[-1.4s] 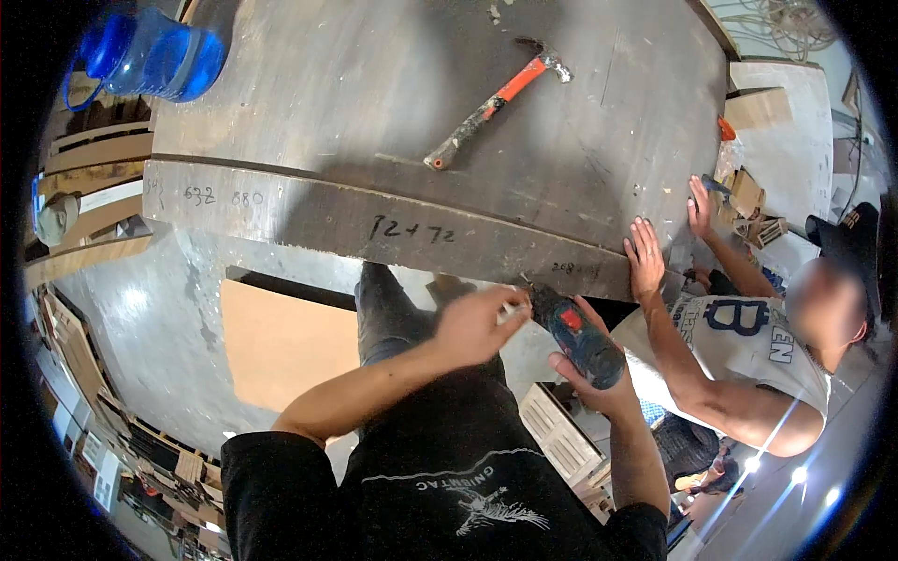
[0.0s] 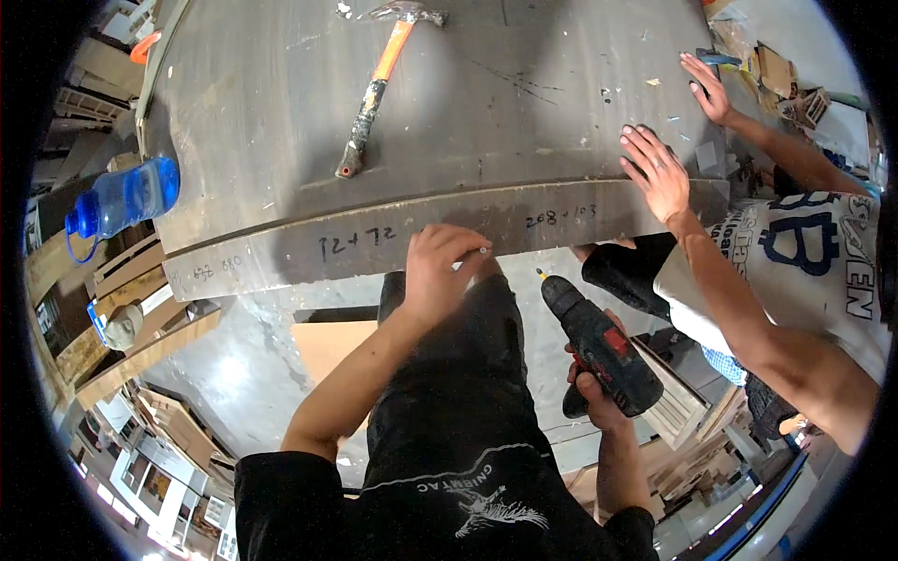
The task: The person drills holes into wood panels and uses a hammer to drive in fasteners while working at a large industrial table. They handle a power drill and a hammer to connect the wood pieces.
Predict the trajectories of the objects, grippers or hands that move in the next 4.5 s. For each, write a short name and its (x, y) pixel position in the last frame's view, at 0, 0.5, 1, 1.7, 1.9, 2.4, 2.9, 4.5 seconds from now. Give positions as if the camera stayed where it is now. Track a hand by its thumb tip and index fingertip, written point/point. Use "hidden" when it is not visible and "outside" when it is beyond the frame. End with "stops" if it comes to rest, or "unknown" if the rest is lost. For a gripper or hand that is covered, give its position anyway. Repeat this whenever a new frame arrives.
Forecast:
blue and black cordless drill: (600, 348) (596, 347) (576, 317) (570, 309) (559, 315) (573, 303) (570, 309) (563, 306)
left hand: (480, 254)/(484, 241) (488, 249)/(492, 241) (486, 254)/(493, 241) (489, 254)/(498, 241) (491, 252)/(496, 241) (492, 258)/(499, 244) (491, 257)/(501, 243) (519, 272)/(584, 288)
right hand: (575, 377)/(604, 315) (568, 376)/(605, 313) (547, 350)/(575, 278) (543, 341)/(566, 269) (542, 348)/(555, 274) (551, 333)/(566, 268) (547, 341)/(563, 266) (531, 337)/(557, 258)

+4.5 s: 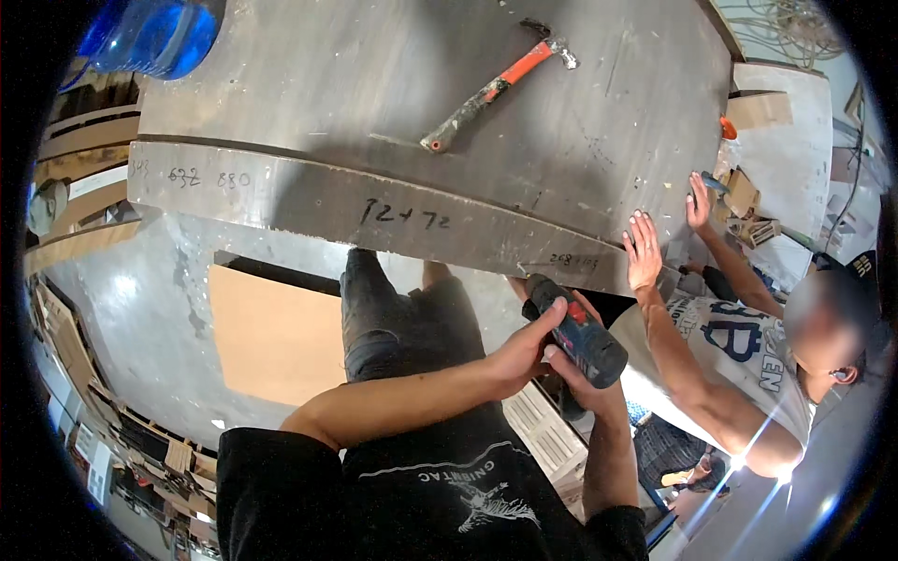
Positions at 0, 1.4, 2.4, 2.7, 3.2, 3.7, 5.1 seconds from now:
blue and black cordless drill: (578, 334) (577, 332) (570, 342) (571, 335) (577, 347) (599, 223) (600, 155)
orange-handled claw hammer: (500, 84) (500, 84) (500, 84) (500, 84) (500, 84) (500, 84) (542, 335)
left hand: (556, 298)/(589, 323) (561, 287)/(581, 309) (544, 302)/(573, 323) (543, 293)/(569, 314) (561, 287)/(584, 315) (488, 220)/(478, 189) unknown
right hand: (548, 353)/(580, 295) (542, 354)/(573, 292) (543, 362)/(566, 295) (546, 356)/(567, 290) (548, 364)/(579, 300) (570, 231)/(622, 182) (522, 348)/(523, 339)

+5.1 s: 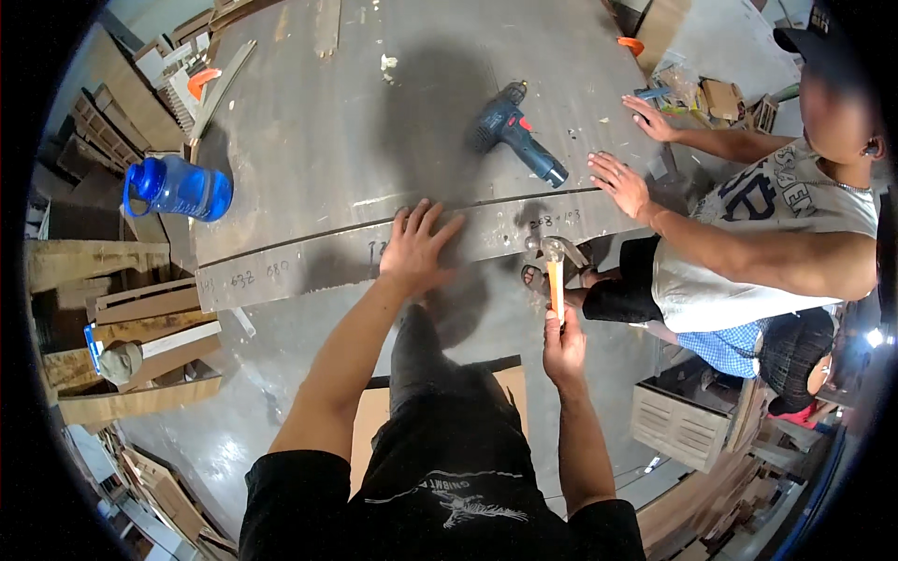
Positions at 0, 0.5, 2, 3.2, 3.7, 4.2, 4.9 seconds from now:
orange-handled claw hammer: (557, 288) (566, 282) (586, 284) (605, 327) (597, 327) (637, 378) (535, 310)
right hand: (552, 312)/(553, 307) (558, 304)/(569, 281) (573, 301)/(574, 291) (571, 323)/(565, 321) (561, 315)/(551, 317) (584, 337)/(571, 327) (532, 321)/(525, 314)

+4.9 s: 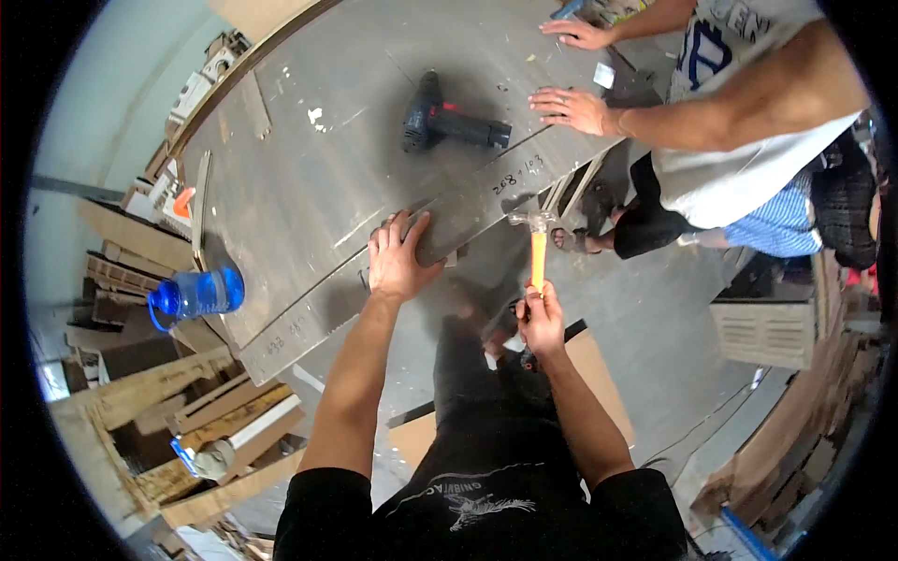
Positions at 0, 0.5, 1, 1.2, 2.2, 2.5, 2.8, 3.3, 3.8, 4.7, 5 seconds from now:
orange-handled claw hammer: (537, 273) (521, 283) (494, 289) (503, 294) (578, 340) (525, 264) (516, 267) (550, 276) (520, 264) (621, 314) (507, 325)
right hand: (536, 286)/(528, 282) (501, 297)/(488, 289) (507, 302)/(493, 290) (494, 299)/(484, 291) (528, 318)/(538, 302) (522, 304)/(529, 295) (519, 301)/(528, 299) (533, 294)/(545, 287) (527, 296)/(537, 299) (580, 313)/(572, 299) (511, 352)/(520, 341)

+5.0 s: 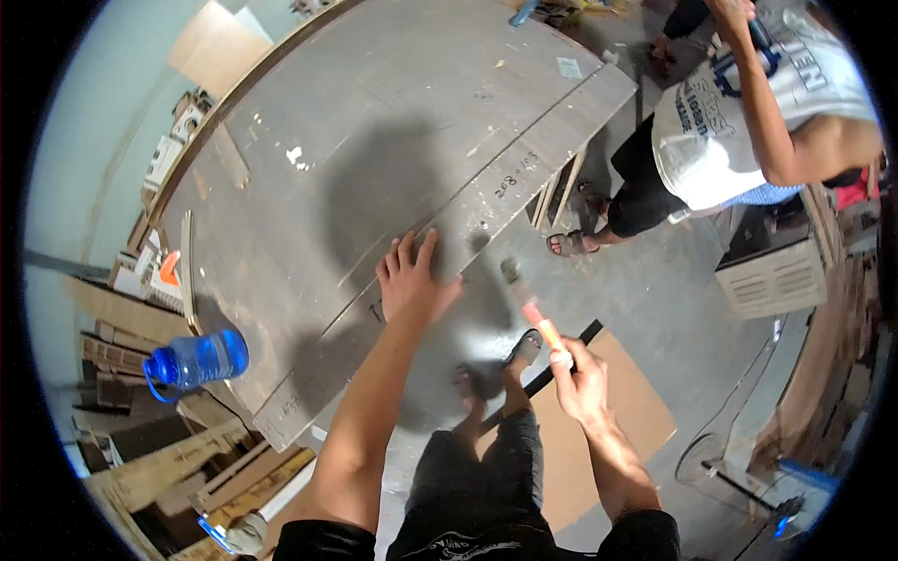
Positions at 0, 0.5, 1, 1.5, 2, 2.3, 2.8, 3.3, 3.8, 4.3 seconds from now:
blue and black cordless drill: (755, 31) (755, 31) (755, 31) (755, 31) (755, 31) (755, 31) (755, 31) outside outside (602, 120)
orange-handled claw hammer: (543, 325) (501, 303) (504, 288) (492, 268) (410, 172) stops
left hand: (457, 278)/(431, 231) (439, 279)/(421, 229) (437, 290)/(417, 238) (441, 292)/(420, 241) (450, 291)/(424, 241) (439, 276)/(418, 267) (669, 113)/(662, 106) outside/(667, 7) outside (557, 120)/(578, 122)
right hand: (555, 353)/(559, 340) (538, 314)/(539, 290) (539, 295)/(536, 273) (526, 276)/(521, 253) (490, 199)/(484, 161) (672, 169)/(665, 156) (754, 94)/(748, 84) (762, 116)/(755, 108) (758, 73)/(751, 60) (590, 186)/(571, 166)

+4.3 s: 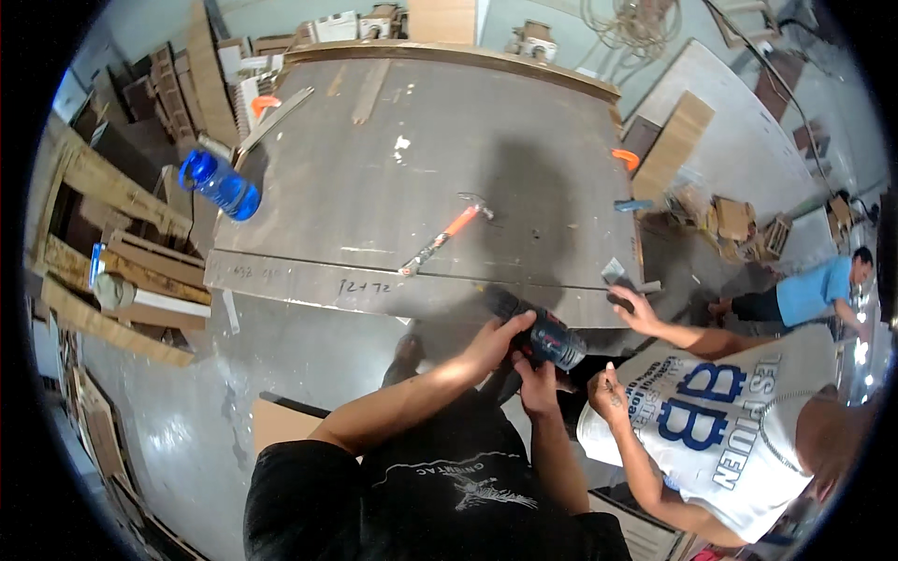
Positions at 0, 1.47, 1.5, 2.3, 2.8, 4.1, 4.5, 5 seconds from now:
blue and black cordless drill: (542, 337) (464, 335) (462, 333) (448, 320) (423, 305) (422, 302) (430, 307) (423, 297)
left hand: (526, 309)/(543, 320) (485, 333)/(510, 350) (483, 333)/(508, 350) (471, 317)/(497, 336) (454, 314)/(485, 327) (449, 311)/(488, 327) (454, 314)/(493, 330) (456, 314)/(500, 327)
right hand: (515, 356)/(521, 335) (488, 381)/(493, 373) (484, 379)/(488, 374) (470, 365)/(485, 350) (459, 358)/(471, 339) (458, 361)/(474, 334) (467, 363)/(481, 333) (465, 350)/(480, 294)

